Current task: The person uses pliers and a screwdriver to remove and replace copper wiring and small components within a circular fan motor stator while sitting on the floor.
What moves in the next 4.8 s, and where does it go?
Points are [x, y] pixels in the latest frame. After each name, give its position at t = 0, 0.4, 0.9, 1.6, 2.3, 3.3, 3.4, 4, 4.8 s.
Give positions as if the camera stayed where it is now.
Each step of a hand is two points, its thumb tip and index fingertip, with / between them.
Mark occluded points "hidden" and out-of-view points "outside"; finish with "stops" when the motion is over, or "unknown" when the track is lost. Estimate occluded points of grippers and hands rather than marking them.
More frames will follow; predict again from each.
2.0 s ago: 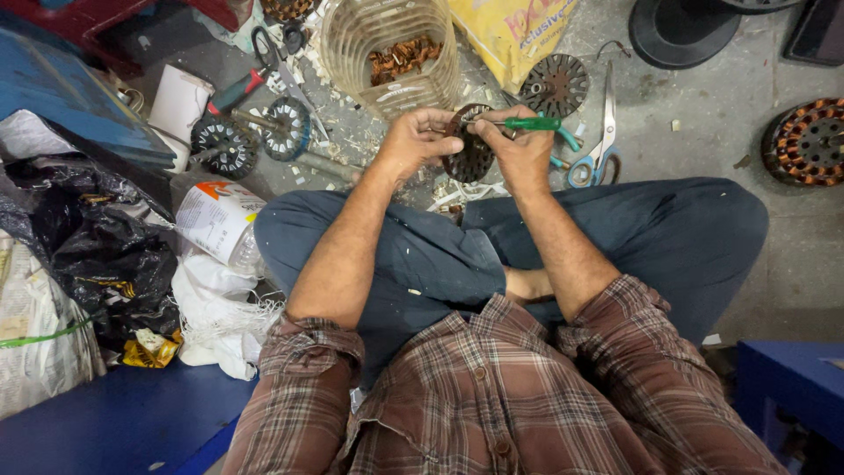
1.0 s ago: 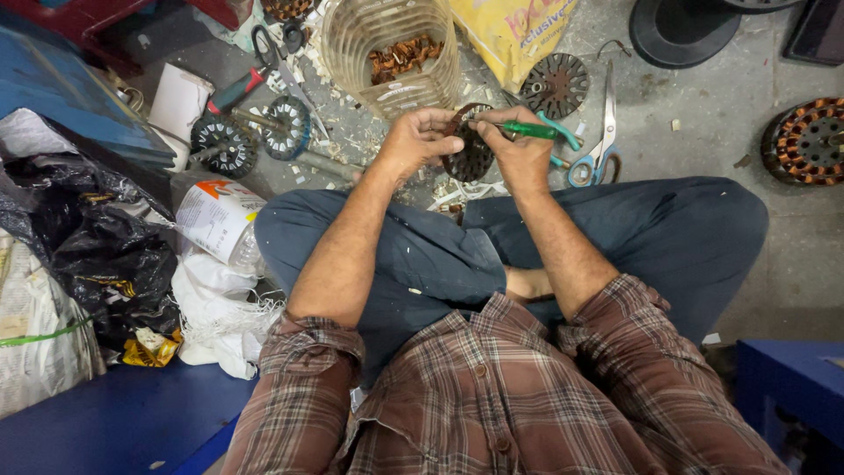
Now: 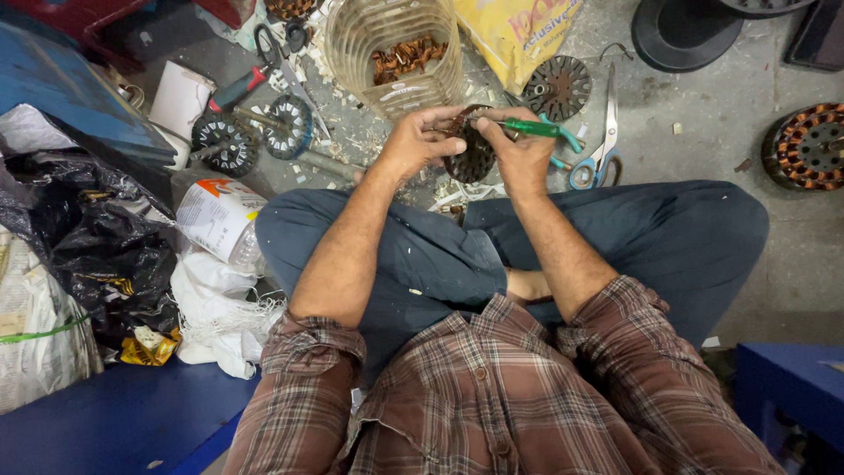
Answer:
left hand: [463, 147]/[463, 109] [462, 146]/[461, 111] [461, 145]/[458, 113] [463, 147]/[461, 112] [461, 130]/[458, 116] [451, 122]/[460, 108] stops

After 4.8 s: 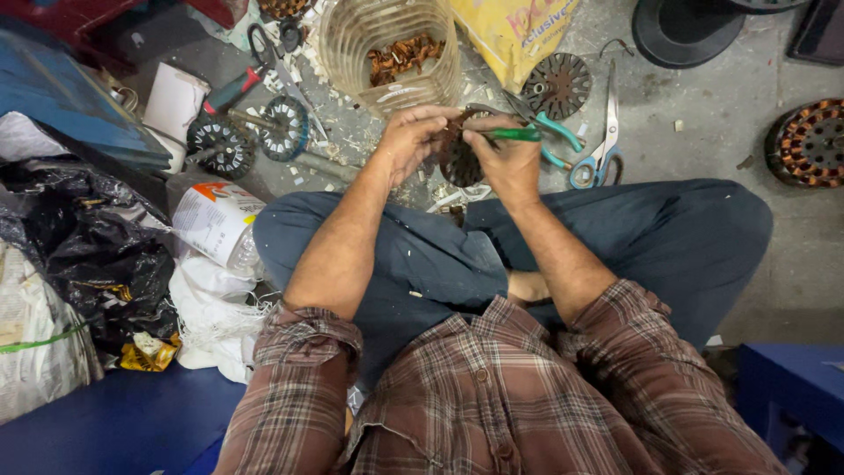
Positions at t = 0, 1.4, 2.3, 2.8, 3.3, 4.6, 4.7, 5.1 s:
green-handled screwdriver: [500, 133] [525, 119] [501, 133] [522, 123] stops
left hand: [443, 122]/[454, 113] [457, 122]/[464, 112] [455, 129]/[454, 102] [456, 124]/[463, 115] [457, 124]/[464, 114] [458, 132]/[460, 108] stops
right hand: [469, 134]/[473, 126] [487, 120]/[497, 109] [475, 128]/[483, 125] [480, 122]/[493, 119] [486, 121]/[496, 118] [482, 117]/[490, 111] stops

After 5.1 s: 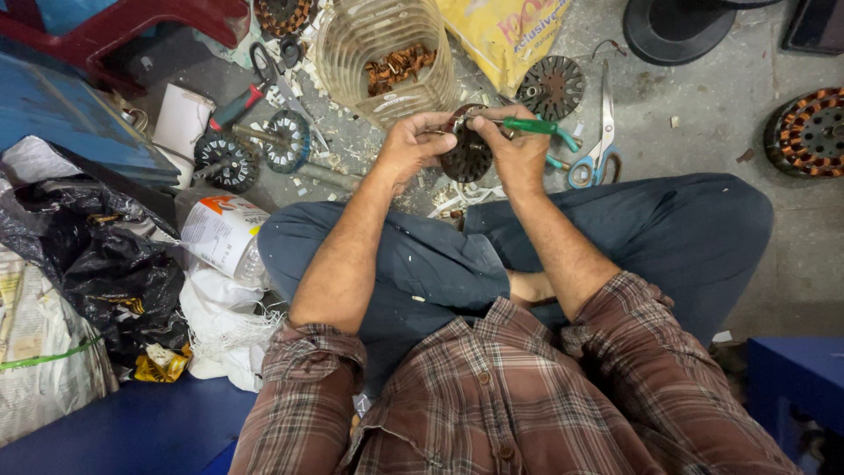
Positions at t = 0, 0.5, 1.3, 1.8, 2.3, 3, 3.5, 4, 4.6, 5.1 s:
dark round fan motor stator: [467, 144] [466, 145] [463, 144] [467, 144] [466, 143] [460, 154] [451, 157] [451, 157] [454, 159] [457, 150]
green-handled screwdriver: [514, 124] [512, 125] [497, 128] [514, 114] [504, 122] [506, 116] [490, 145] [493, 149] [487, 144] [498, 131]
left hand: [452, 141]/[453, 119] [453, 140]/[452, 119] [454, 141]/[453, 119] [452, 141]/[449, 123] [452, 141]/[451, 117] [449, 151]/[451, 136] [447, 145]/[447, 129] [446, 152]/[445, 136] [446, 155]/[448, 140] [451, 146]/[448, 116]
right hand: [475, 120]/[484, 116] [476, 121]/[484, 117] [469, 124]/[474, 119] [475, 123]/[484, 118] [470, 126]/[478, 118] [475, 131]/[481, 122] [485, 144]/[470, 110] [483, 157]/[479, 141] [479, 150]/[471, 140] [481, 145]/[484, 132]

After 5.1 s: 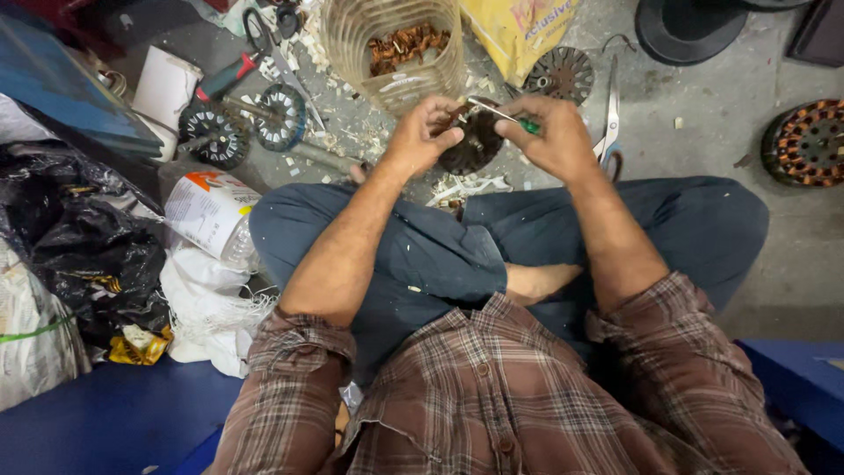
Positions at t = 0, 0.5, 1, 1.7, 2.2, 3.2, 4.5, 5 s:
green-handled screwdriver: [516, 120] [509, 115] [493, 140] [480, 138] [487, 138] [483, 135] [494, 120] [517, 115]
right hand: [497, 134]/[501, 121] [500, 122]/[510, 108] [493, 147]/[488, 127] [475, 140]/[475, 116] [488, 135]/[488, 120] [483, 139]/[481, 129] [475, 111]/[487, 114] [492, 114]/[501, 105]

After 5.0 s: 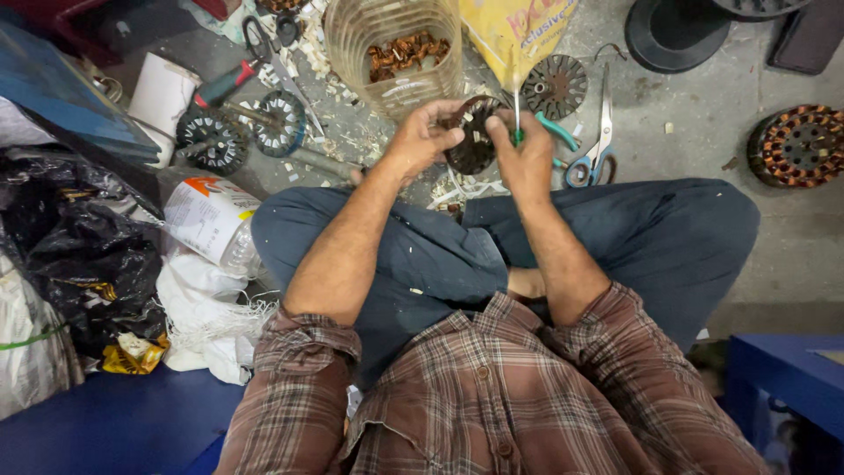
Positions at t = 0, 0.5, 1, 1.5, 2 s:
green-handled screwdriver: [517, 124] [514, 130] [482, 148] [475, 147] [482, 151]
right hand: [493, 123]/[500, 114] [496, 133]/[508, 122] [485, 157]/[476, 135] [471, 155]/[473, 129] [479, 149]/[485, 128]

